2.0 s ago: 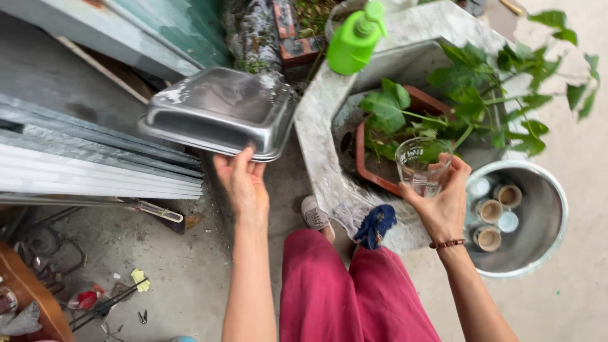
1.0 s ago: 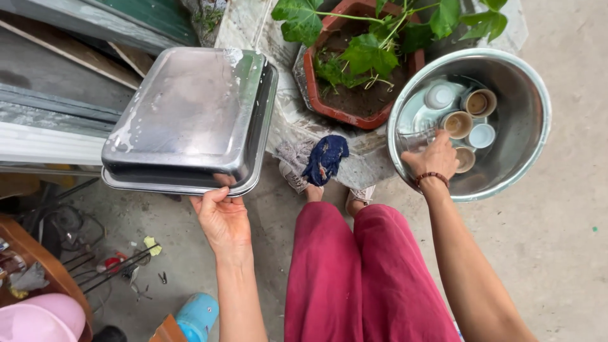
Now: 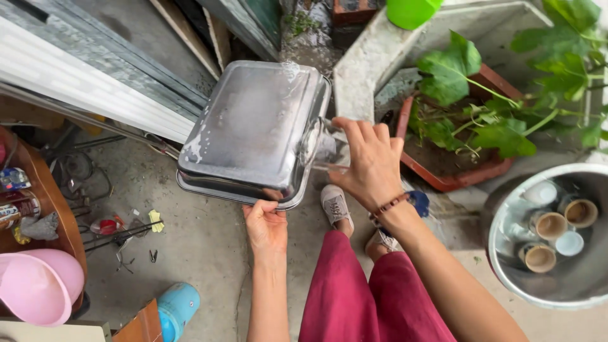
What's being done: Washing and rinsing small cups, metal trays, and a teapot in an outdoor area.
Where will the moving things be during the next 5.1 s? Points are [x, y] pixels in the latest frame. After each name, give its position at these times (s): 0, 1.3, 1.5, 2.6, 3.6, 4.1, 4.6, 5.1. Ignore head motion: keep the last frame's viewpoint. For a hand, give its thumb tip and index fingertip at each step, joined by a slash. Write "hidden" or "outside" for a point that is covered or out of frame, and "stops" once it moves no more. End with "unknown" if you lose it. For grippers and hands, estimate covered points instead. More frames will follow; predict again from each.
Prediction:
nested metal trays with perforated insert: [257, 131] [259, 114] [253, 111] [223, 104] [352, 119] [368, 176] [352, 151] [347, 125]
clear drinking glass: [326, 147] [296, 41] [316, 40] [374, 76] [482, 153] [519, 208] [467, 205] [545, 216]
left hand: [273, 203]/[256, 186] [256, 170]/[253, 156] [251, 168]/[247, 157] [258, 191]/[235, 166] [342, 221]/[344, 207] [343, 253]/[352, 252] [331, 236]/[340, 231] [350, 216]/[361, 204]
right hand: [334, 172]/[335, 124] [319, 64]/[295, 16] [339, 68]/[320, 13] [394, 97]/[379, 53] [471, 178]/[523, 139] [489, 229]/[551, 199] [438, 226]/[489, 184] [511, 234]/[566, 225]

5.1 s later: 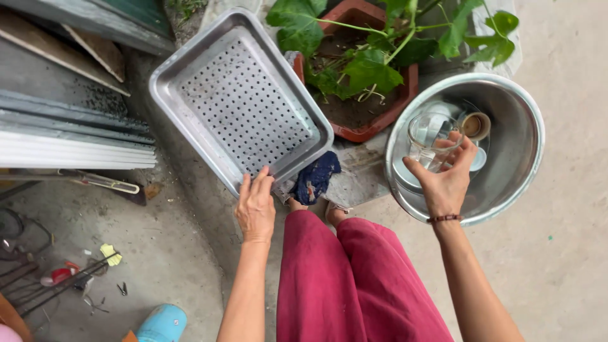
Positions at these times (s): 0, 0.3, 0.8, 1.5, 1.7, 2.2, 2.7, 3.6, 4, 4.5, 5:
nested metal trays with perforated insert: [241, 105] [231, 98] [221, 107] stops
clear drinking glass: [434, 133] [407, 162] [422, 183] stops
small white cup: [438, 119] [438, 119] [428, 115] [415, 121] [411, 123] [403, 127] [400, 142] [409, 139] [410, 147] [425, 167] [393, 175]
patterned beige ceramic cup: [474, 125] [474, 125] [474, 125] [474, 125] [474, 125] [474, 125] [474, 125] [474, 125] [463, 124] [449, 122] [436, 120]
left hand: [265, 194]/[269, 179] [282, 185]/[273, 158] [411, 131]/[421, 115] [407, 166]/[407, 136] [415, 153]/[410, 139] [378, 131]/[389, 134] [401, 145]/[393, 135] [410, 142]/[407, 126] [420, 150]/[412, 135] [427, 182]/[451, 166] [418, 183]/[387, 169]
right hand: [406, 162]/[454, 135] [405, 182]/[437, 155] [434, 127]/[439, 110] [415, 110]/[422, 95] [427, 117]/[423, 98] [416, 127]/[408, 112] [427, 122]/[424, 118] [438, 101]/[441, 106] [478, 132]/[463, 120] [442, 122]/[440, 114] [431, 124]/[442, 110]

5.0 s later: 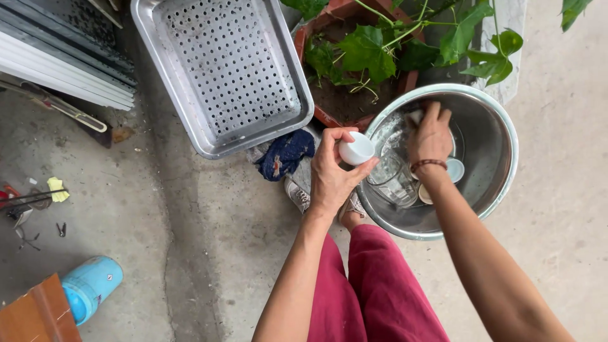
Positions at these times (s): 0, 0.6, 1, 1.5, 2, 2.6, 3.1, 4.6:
small white cup: [356, 148] [239, 88] stops
patterned beige ceramic cup: [418, 118] [384, 125] [402, 124] [393, 136] [408, 129] [414, 145] [299, 110] [269, 97]
patterned beige ceramic cup: [418, 159] [418, 159] [418, 159] [418, 159] [418, 159] [405, 145] [395, 135] [404, 146]
left hand: [377, 160]/[350, 138] [260, 97]/[232, 64] [388, 133]/[391, 117] [390, 136]/[385, 120] [399, 121]/[407, 117] [428, 162]/[433, 119] [322, 112]/[290, 89] [405, 144]/[416, 131]
right hand: [412, 120]/[426, 109] [386, 127]/[390, 109] [398, 128]/[393, 120] [444, 116]/[440, 113] [399, 138]/[397, 123] [426, 141]/[437, 127] [399, 138]/[399, 125] [442, 153]/[436, 145]

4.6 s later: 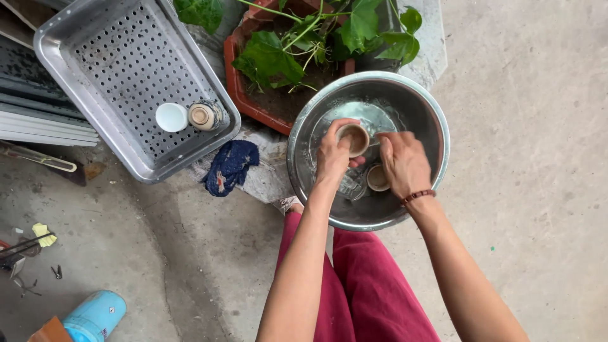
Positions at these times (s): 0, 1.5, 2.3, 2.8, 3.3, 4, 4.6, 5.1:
clear drinking glass: [352, 183] [352, 183] [352, 183] [352, 183] [352, 183] [352, 183] [333, 166] [337, 147]
small white cup: [172, 117] [172, 117] [172, 117] [172, 117] [178, 114] [158, 123] [158, 118] [158, 118]
small white cup: hidden [360, 155] [289, 157] [192, 133] [196, 120] stops
patterned beige ceramic cup: [351, 140] [342, 157] [194, 174] [154, 146] hidden hidden [146, 145] [146, 145]
left hand: [349, 139]/[357, 123] [349, 152]/[350, 141] [216, 163]/[184, 154] [178, 150]/[147, 133] [187, 131]/[151, 98] [174, 127]/[138, 115] [343, 173]/[334, 162] [324, 151]/[327, 134]
right hand: [386, 141]/[381, 133] [365, 163]/[361, 140] [296, 152]/[287, 134] [188, 148]/[177, 122] [198, 136]/[175, 112] [250, 161]/[239, 146] [351, 106]/[341, 113] [364, 134]/[360, 128]

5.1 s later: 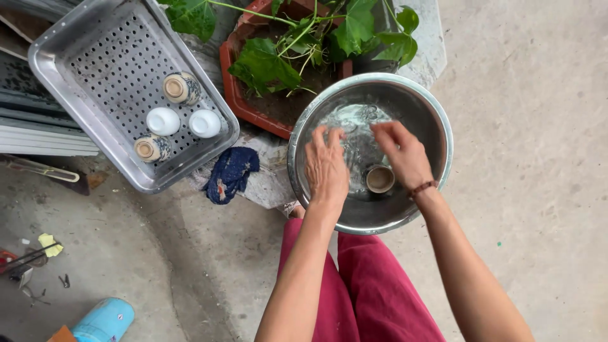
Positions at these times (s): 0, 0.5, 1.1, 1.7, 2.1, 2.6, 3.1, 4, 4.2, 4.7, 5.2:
clear drinking glass: [350, 147] [346, 131] [346, 131] [346, 131] [357, 139] [381, 146] [364, 151] [400, 173] [395, 165] [342, 147] [137, 69]
patterned beige ceramic cup: [380, 180] [398, 135] [355, 174] [342, 166] [359, 172] [341, 171] [343, 171] [353, 172] [352, 172] [259, 159] [133, 116]
left hand: [338, 152]/[340, 134] [351, 186]/[337, 177] [351, 165]/[354, 160] [344, 171]/[341, 160] [361, 181]/[359, 162] [349, 180]/[337, 157] [338, 171]/[340, 151] [369, 186]/[343, 157] [357, 190]/[354, 159] [268, 168]/[254, 146] [154, 127]/[113, 103]
right hand: [378, 133]/[374, 127] [404, 138]/[406, 126] [362, 177]/[366, 175] [349, 164]/[342, 180] [345, 128]/[379, 124] [400, 151]/[386, 119] [357, 176]/[379, 125] [392, 191]/[402, 140] [384, 183]/[405, 135] [357, 132]/[339, 121] [147, 89]/[127, 40]

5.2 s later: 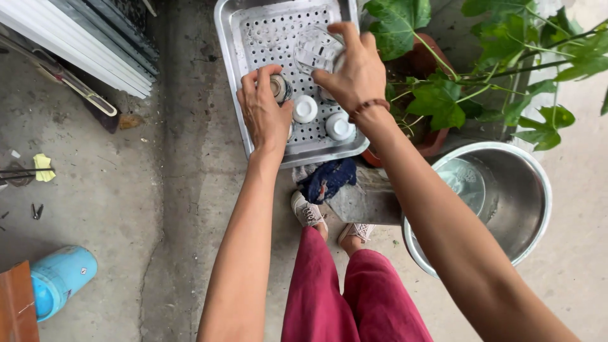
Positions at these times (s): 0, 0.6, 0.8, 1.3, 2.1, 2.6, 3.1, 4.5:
left hand: [291, 107]/[277, 70] [271, 143]/[261, 102] [274, 161]/[265, 131] [327, 177]/[329, 158] [434, 194]/[422, 197] [448, 220]/[462, 190] [435, 201]/[428, 178] [449, 219]/[466, 189]
right hand: [316, 72]/[334, 26] [328, 124]/[321, 113] [293, 184]/[282, 160] [453, 184]/[447, 180] [460, 188]/[445, 187] [424, 201]/[436, 192] [409, 195]/[422, 173] [430, 200]/[444, 180]

